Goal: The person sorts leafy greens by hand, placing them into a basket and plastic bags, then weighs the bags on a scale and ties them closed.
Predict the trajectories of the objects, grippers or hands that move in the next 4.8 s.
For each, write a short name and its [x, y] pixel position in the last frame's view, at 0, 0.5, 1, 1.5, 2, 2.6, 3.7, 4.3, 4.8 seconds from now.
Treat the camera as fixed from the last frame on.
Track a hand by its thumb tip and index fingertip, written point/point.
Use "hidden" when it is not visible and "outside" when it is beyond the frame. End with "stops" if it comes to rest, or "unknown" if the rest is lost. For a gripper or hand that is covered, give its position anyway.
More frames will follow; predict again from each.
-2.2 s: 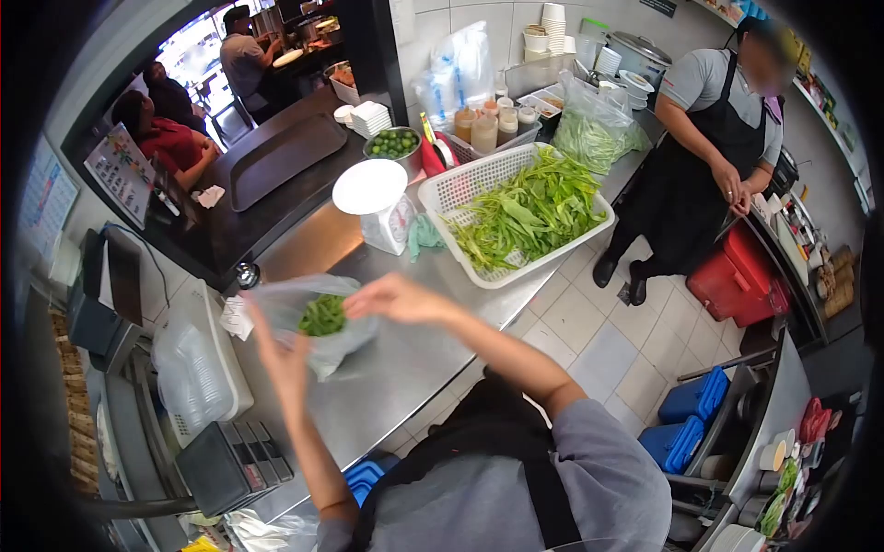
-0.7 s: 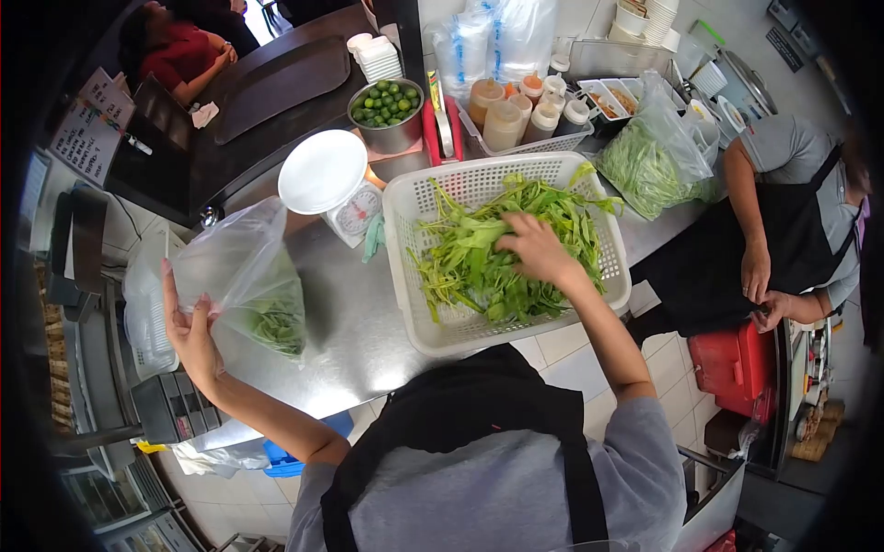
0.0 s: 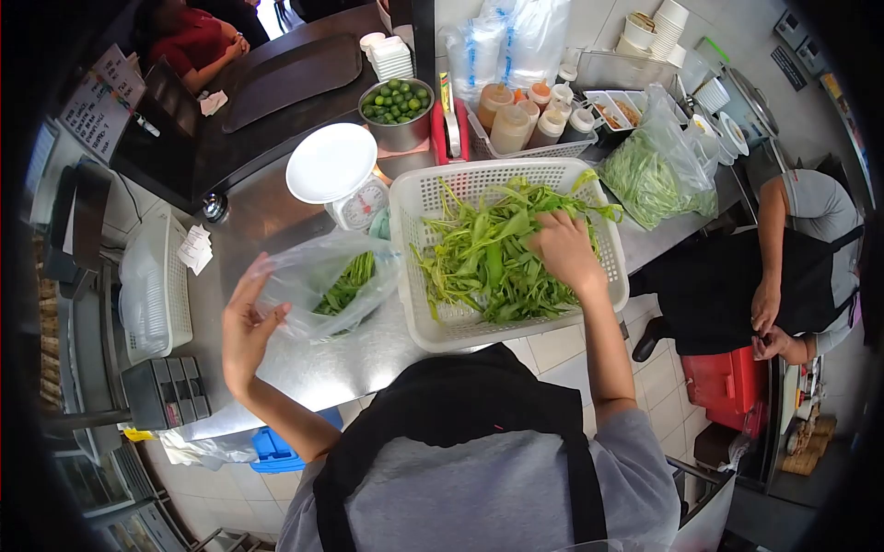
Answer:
clear plastic bag partly filled with green stems: [331, 286] [354, 297] [375, 294] [375, 294] [375, 294] [375, 294] [375, 294] [306, 299] [364, 304]
pile of loose leafy greens: [504, 255] [504, 255] [504, 255] [504, 255] [504, 255] [538, 236] [511, 254] stops
single leafy green sprig: hidden hidden [508, 229] [492, 245] [420, 221] hidden hidden hidden hidden
left hand: [284, 309]/[273, 265] [310, 309]/[309, 277] [414, 254]/[413, 209] [500, 236]/[507, 212] [403, 189]/[406, 188] [496, 251]/[499, 197] [378, 293]/[376, 264] [246, 311]/[246, 264] [149, 314]/[141, 279]
right hand: [542, 249]/[529, 239] [495, 252]/[492, 240] [531, 228]/[520, 227] [511, 231]/[496, 247] [542, 239]/[546, 209] [571, 227]/[561, 204] [577, 227]/[577, 220] [340, 228]/[334, 224] [520, 159]/[529, 119]

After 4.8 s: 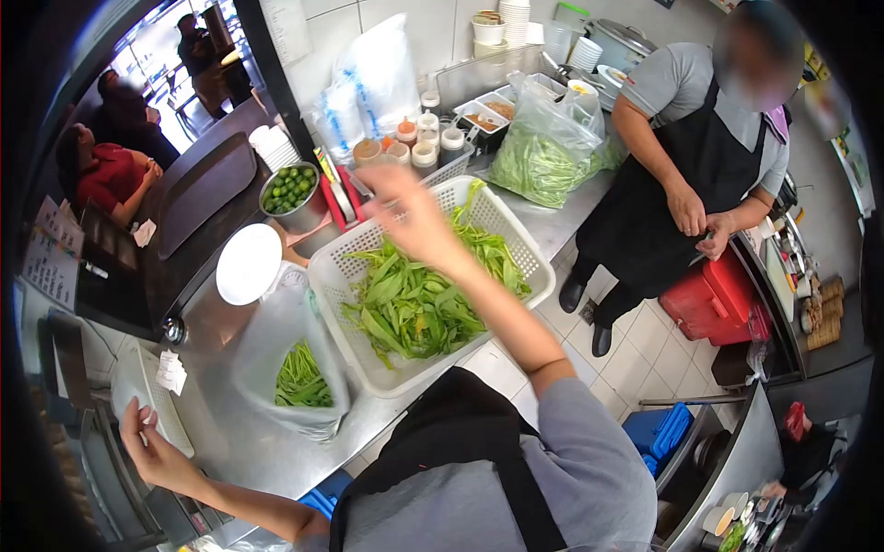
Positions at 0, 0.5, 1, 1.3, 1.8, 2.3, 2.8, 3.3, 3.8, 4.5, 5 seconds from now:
clear plastic bag of light green leaves: [536, 156] [540, 158] [548, 193] [556, 201] [631, 174] [582, 313] [362, 457] [247, 455] [292, 431] [281, 453] [302, 430]
left hand: [142, 424]/[128, 398] [344, 275]/[352, 242] [536, 158]/[544, 149] [517, 149]/[515, 142] [639, 136]/[641, 142] [630, 339]/[610, 252] [327, 506]/[299, 495] [208, 510]/[211, 486] [284, 417]/[274, 414] [276, 456]/[222, 423] [266, 418]/[255, 410]
right hand: [366, 210]/[360, 174] [556, 131]/[562, 131] [594, 161]/[593, 158] [596, 180]/[599, 176] [693, 162]/[684, 147] [685, 234]/[685, 204] [343, 504]/[293, 475] [189, 485]/[185, 485] [224, 452]/[236, 438] [207, 450]/[209, 450] [243, 419]/[217, 394]

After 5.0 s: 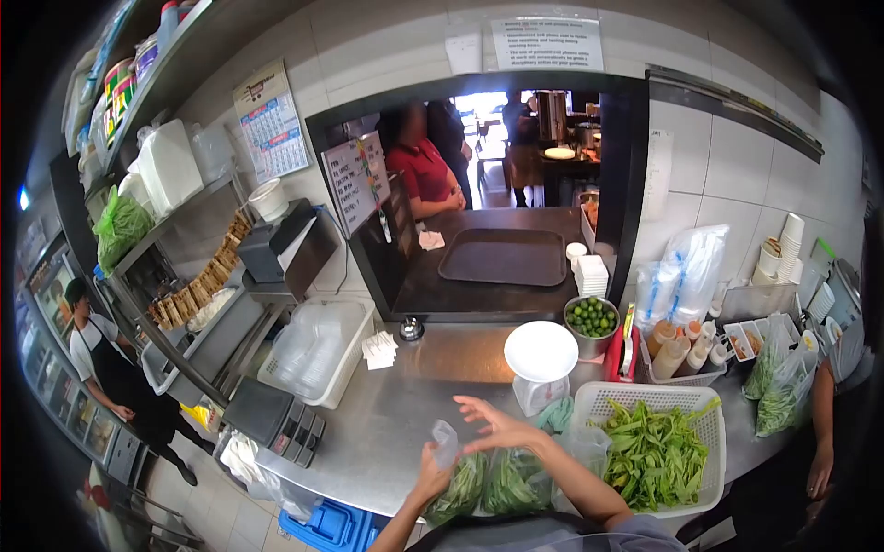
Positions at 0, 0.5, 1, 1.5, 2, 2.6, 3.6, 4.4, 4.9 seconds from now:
clear plastic bag of light green leaves: [454, 483] [445, 479] [457, 477] [439, 480] [458, 471] [445, 464] [450, 466] [441, 471] [439, 467]
left hand: [453, 457]/[449, 444] [458, 469]/[442, 434] [477, 472]/[468, 444] [461, 444]/[452, 426] [481, 459]/[478, 437] [462, 452]/[457, 431] [465, 458]/[459, 445] [451, 474]/[450, 449] [456, 469]/[451, 447]
right hand: [466, 449]/[455, 415] [431, 448]/[421, 438] [456, 483]/[443, 465] [446, 469]/[432, 447] [450, 468]/[433, 461] [452, 447]/[441, 446] [462, 454]/[451, 439] [445, 475]/[424, 437] [453, 475]/[432, 437]

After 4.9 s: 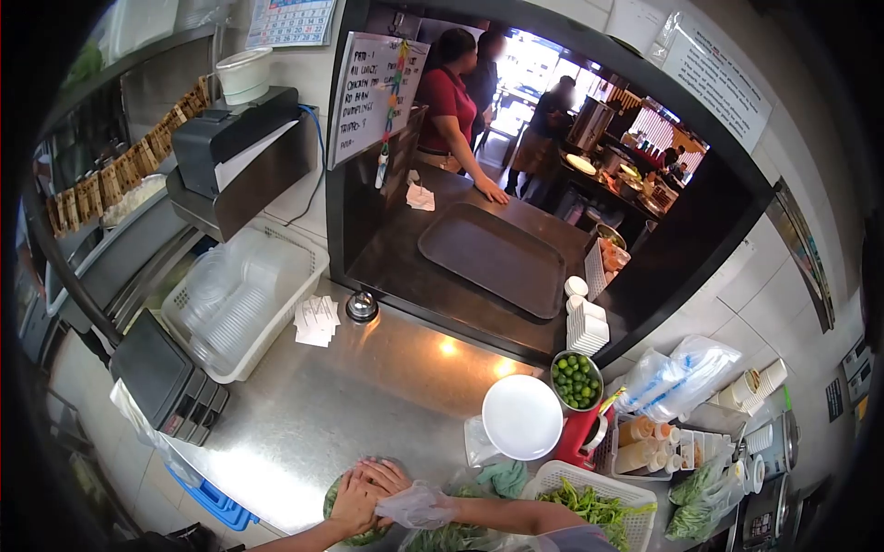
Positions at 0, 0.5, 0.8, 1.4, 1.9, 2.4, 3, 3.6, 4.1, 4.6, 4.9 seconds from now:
clear plastic bag of light green leaves: [362, 508] [365, 505] [372, 514] [350, 528] [388, 467] outside outside [373, 511] [381, 477] [375, 481] [375, 485]
left hand: [380, 511]/[379, 483] [382, 515]/[381, 479] [378, 517]/[379, 486] [385, 539]/[386, 515] [391, 514]/[388, 513] outside outside [373, 519]/[382, 512] [350, 491]/[353, 482] [356, 488]/[361, 490] [362, 485]/[366, 492]
right hand: [379, 526]/[362, 476] [361, 512]/[347, 489] [397, 527]/[391, 505] [411, 513]/[405, 510] outside outside outside [398, 521]/[386, 518] [356, 507]/[358, 494] [362, 487]/[370, 474] [367, 494]/[368, 485]

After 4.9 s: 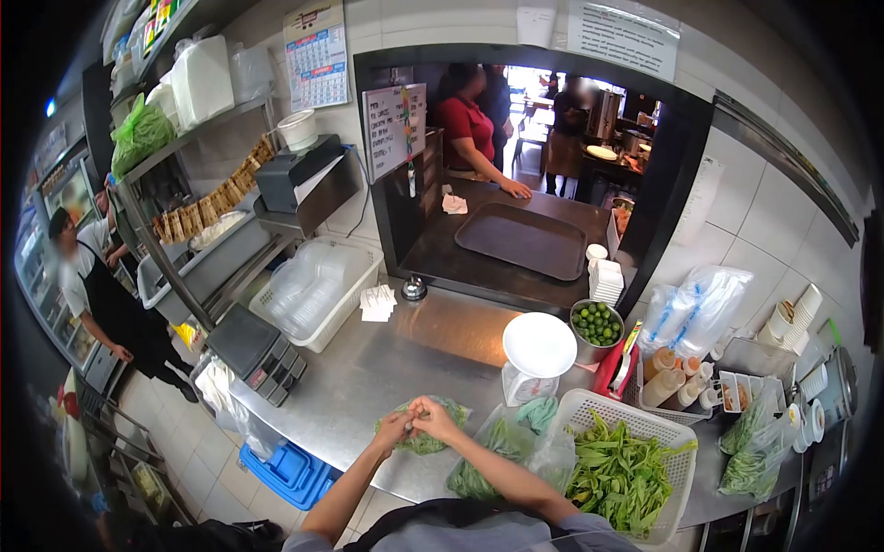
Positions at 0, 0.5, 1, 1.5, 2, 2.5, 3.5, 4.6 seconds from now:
clear plastic bag of light green leaves: [424, 424] [427, 420] [424, 419] [385, 382] stops
clear plastic bag of green stalks and leaves: hidden hidden hidden [782, 479] [779, 475] [815, 446] [435, 474] [395, 420]
left hand: [410, 413]/[413, 421] [407, 415]/[411, 416] [407, 410]/[407, 412] [427, 351]/[421, 358] [592, 394]/[579, 405] [596, 406]/[584, 416] [434, 459]/[444, 437] [406, 427]/[400, 421]
right hand: [413, 420]/[414, 411] [413, 416]/[414, 415] [418, 396]/[418, 396] [710, 417]/[709, 406] [770, 450]/[778, 451] unknown

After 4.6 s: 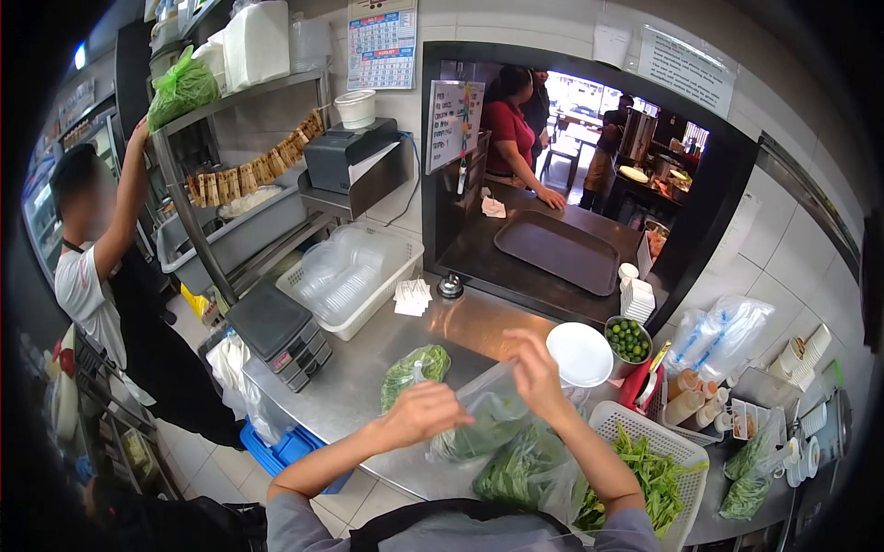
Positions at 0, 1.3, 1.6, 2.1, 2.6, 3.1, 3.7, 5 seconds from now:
clear plastic bag of green stalks and leaves: [483, 418] [474, 445] [481, 456] [481, 453] [472, 423] [476, 430] [488, 453] [490, 410]
left hand: [464, 426]/[459, 420] [495, 437]/[488, 395] [472, 434]/[469, 420] [460, 398]/[468, 393] [447, 393]/[445, 400] [437, 382]/[454, 393] [467, 418]/[474, 399] [447, 377]/[468, 365]
right hand: [515, 364]/[512, 358] [462, 398]/[465, 387] [477, 410]/[472, 385] [434, 405]/[428, 391] [466, 412]/[468, 387] [470, 419]/[469, 404] [452, 420]/[450, 400] [488, 385]/[512, 349]

